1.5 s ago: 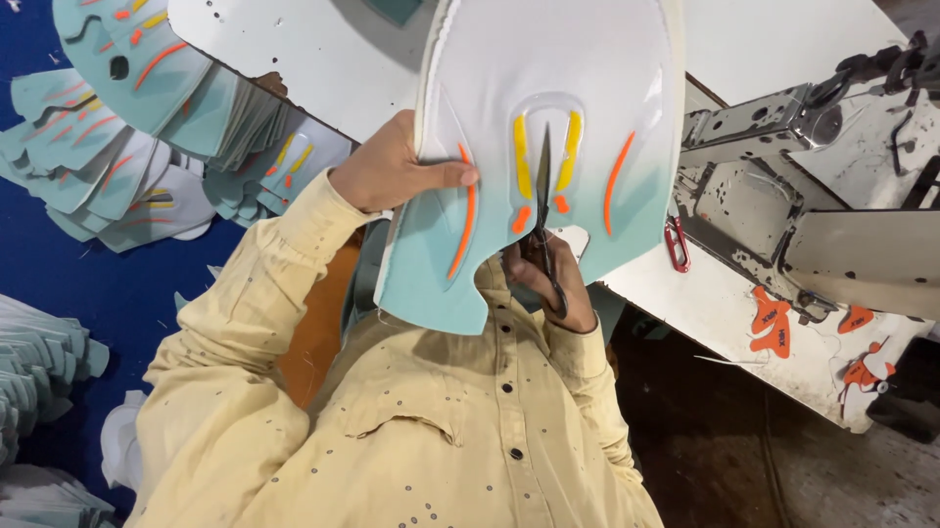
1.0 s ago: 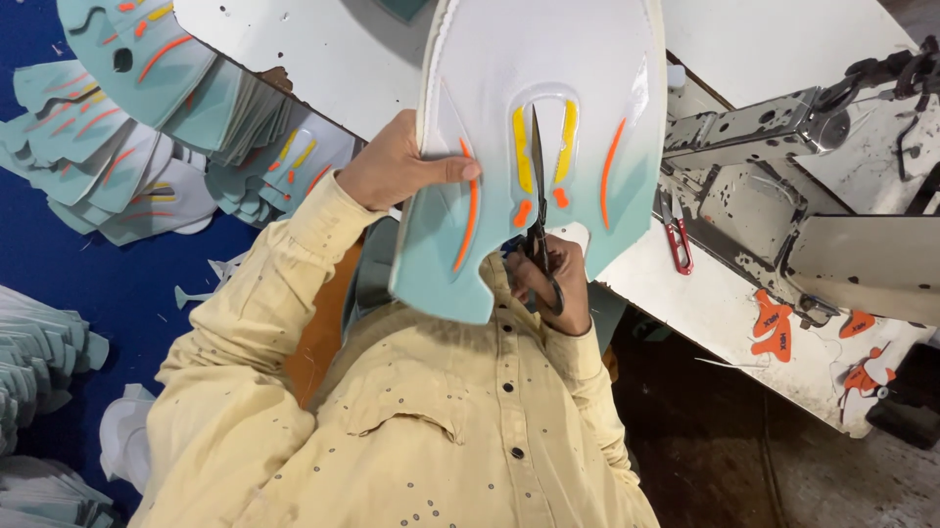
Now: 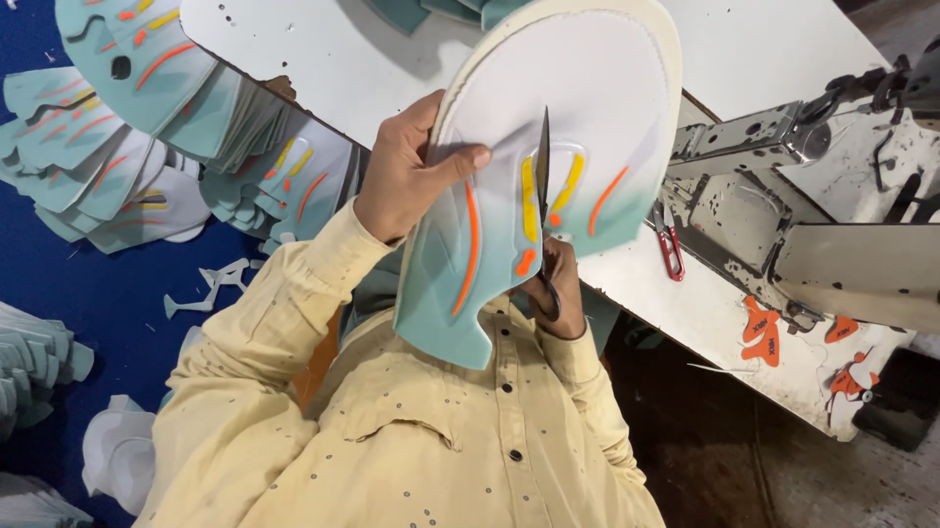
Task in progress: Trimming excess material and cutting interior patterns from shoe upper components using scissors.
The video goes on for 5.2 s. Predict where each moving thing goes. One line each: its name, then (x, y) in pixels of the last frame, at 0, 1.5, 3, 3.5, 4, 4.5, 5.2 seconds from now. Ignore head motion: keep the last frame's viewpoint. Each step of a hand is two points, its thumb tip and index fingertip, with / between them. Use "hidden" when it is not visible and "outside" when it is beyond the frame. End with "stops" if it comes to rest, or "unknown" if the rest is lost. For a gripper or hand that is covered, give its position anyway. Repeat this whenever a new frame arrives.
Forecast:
large black scissors: (542, 220) (545, 146) (551, 171) (558, 170) (555, 181) (549, 179) (545, 187)
teal and white shoe upper: (538, 150) (547, 165) (596, 151) (572, 131) (550, 169) (532, 183) (512, 212)
left hand: (488, 157)/(490, 113) (449, 165)/(445, 134) (485, 171)/(490, 103) (493, 157)/(489, 129) (490, 180)/(492, 162) (484, 196)/(489, 181) (460, 192)/(472, 164)
right hand: (517, 276)/(513, 250) (540, 262)/(531, 235) (569, 271)/(551, 243) (573, 268)/(552, 240) (562, 248)/(533, 214) (565, 257)/(534, 222) (557, 239)/(543, 216)

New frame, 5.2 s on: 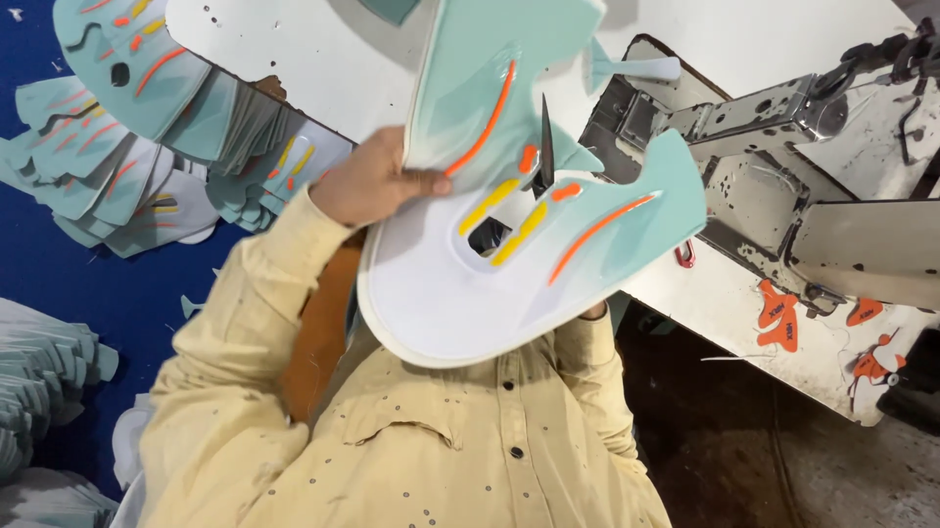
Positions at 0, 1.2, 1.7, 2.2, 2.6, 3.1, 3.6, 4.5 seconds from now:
large black scissors: (543, 179) (509, 176) (531, 174) (541, 190) (528, 173) (539, 183) (551, 190) (539, 222)
teal and white shoe upper: hidden hidden hidden outside (456, 53) (474, 81) (499, 100) (539, 123)
right hand: (557, 231)/(543, 208) (484, 220)/(489, 231) (504, 221)/(500, 232) (513, 227)/(511, 237) (503, 258)/(493, 241) (510, 269)/(500, 245) (505, 257)/(500, 232) (520, 271)/(524, 268)

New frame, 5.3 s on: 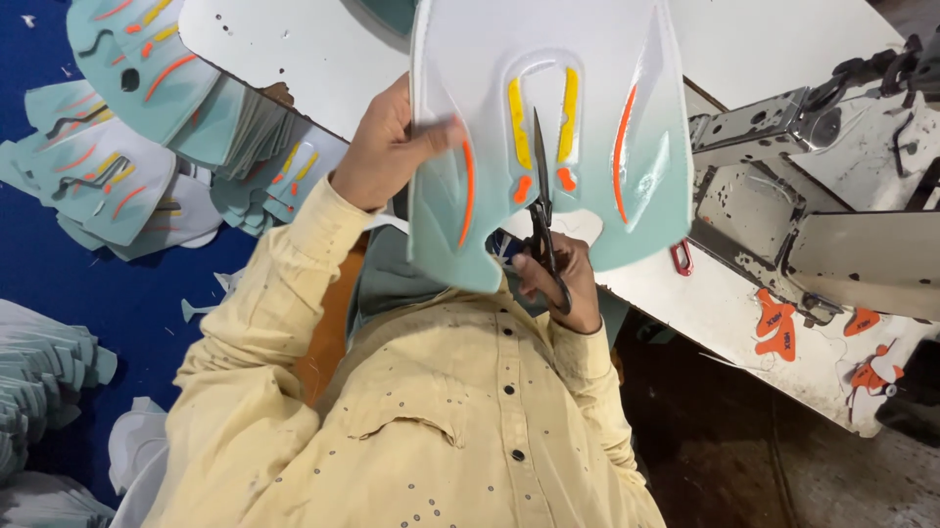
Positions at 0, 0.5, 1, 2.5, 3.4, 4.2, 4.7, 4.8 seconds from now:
large black scissors: (542, 213) (536, 219) (539, 217) (543, 144) (539, 165) (546, 174) (542, 188) (537, 183)
teal and white shoe upper: (543, 120) (532, 127) (528, 132) (524, 154) (570, 172) (557, 137) (535, 160) (526, 165)
left hand: (460, 133)/(461, 93) (470, 125)/(465, 69) (469, 142)/(464, 112) (459, 131)/(454, 79) (464, 191)/(456, 137) (494, 169)/(486, 136) (490, 190)/(489, 159) (487, 191)/(487, 149)
right hand: (521, 258)/(531, 268) (512, 266)/(509, 267) (511, 260)/(511, 268) (525, 240)/(527, 208) (526, 262)/(512, 234) (548, 238)/(527, 212) (569, 264)/(544, 241) (569, 266)/(544, 244)

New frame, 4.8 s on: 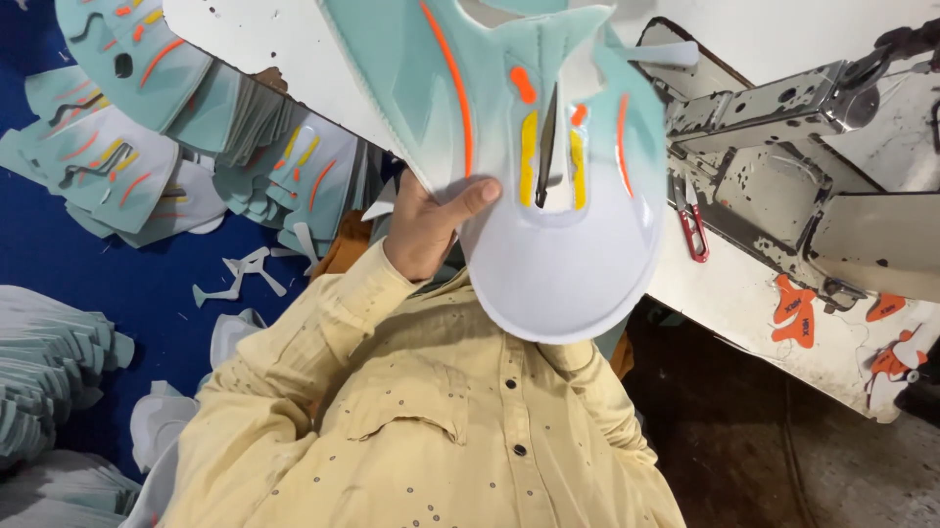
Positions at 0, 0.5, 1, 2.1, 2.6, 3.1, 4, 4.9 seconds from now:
large black scissors: (545, 169) (558, 179) (556, 180) (527, 169) (542, 180) (567, 181) (563, 158) (551, 203)
teal and white shoe upper: (532, 158) (531, 177) (529, 200) hidden hidden hidden hidden hidden
teal and white shoe upper: hidden hidden hidden hidden hidden outside (499, 58) (516, 96)
left hand: (490, 188)/(490, 143) (492, 187)/(494, 157) (483, 186)/(488, 165) unknown
right hand: (578, 255)/(552, 232) (578, 243)/(541, 216) (581, 240)/(540, 212) (501, 218)/(502, 232) (515, 223)/(511, 235) (534, 223)/(531, 229) (520, 263)/(515, 238) (531, 256)/(542, 239)

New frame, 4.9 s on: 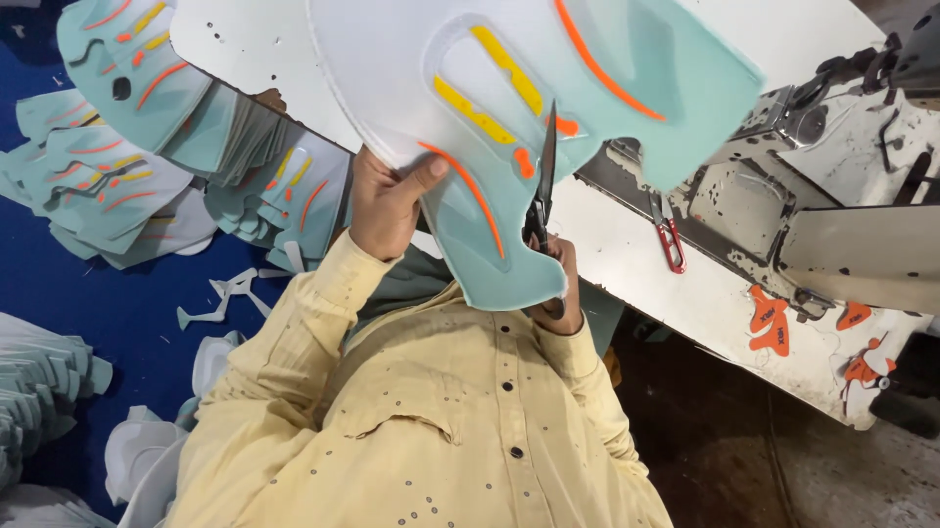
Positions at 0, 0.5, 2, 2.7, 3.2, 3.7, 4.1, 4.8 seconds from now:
large black scissors: (540, 208) (540, 218) (525, 215) (536, 218) (548, 174) (536, 164) (543, 134) (540, 154)
teal and white shoe upper: (507, 103) (526, 115) (511, 137) (515, 155) (507, 167) (503, 167) (530, 167) (565, 164)
left hand: (442, 167)/(439, 142) (440, 141)/(423, 74) (459, 119)/(448, 54) (470, 161)/(466, 85) (471, 144)/(481, 95) (458, 155)/(460, 125) (461, 164)/(458, 106) (462, 186)/(462, 149)
right hand: (523, 260)/(533, 243) (523, 272)/(524, 271) (505, 258)/(513, 271) (508, 265)/(499, 245) (516, 260)/(527, 215) (520, 258)/(527, 221) (516, 239)/(522, 207) (544, 269)/(545, 244)

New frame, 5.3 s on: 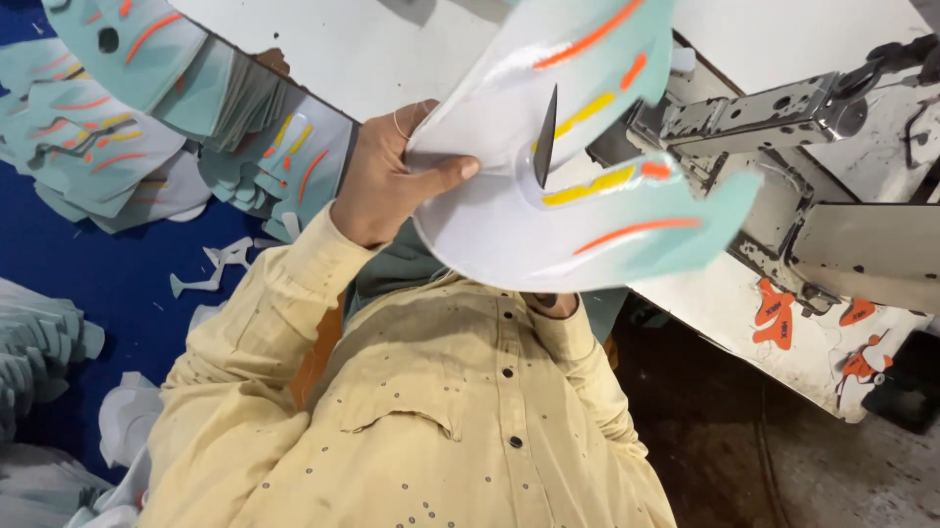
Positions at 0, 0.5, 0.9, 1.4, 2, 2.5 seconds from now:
large black scissors: (543, 158) (552, 149) (553, 166) (551, 169) (550, 191) (548, 175)
teal and white shoe upper: (573, 154) (556, 137) (540, 141) (530, 155) (521, 188) (515, 203)
left hand: (476, 175)/(476, 123) (496, 186)/(489, 138) (489, 159)/(483, 133) (491, 179)/(492, 155) (489, 203)/(497, 180) (464, 186)/(484, 160)
right hand: (560, 275)/(559, 249) (563, 276)/(561, 252) (565, 278)/(562, 255) (569, 277)/(565, 257) (568, 281)/(562, 262) (569, 288)/(562, 269)

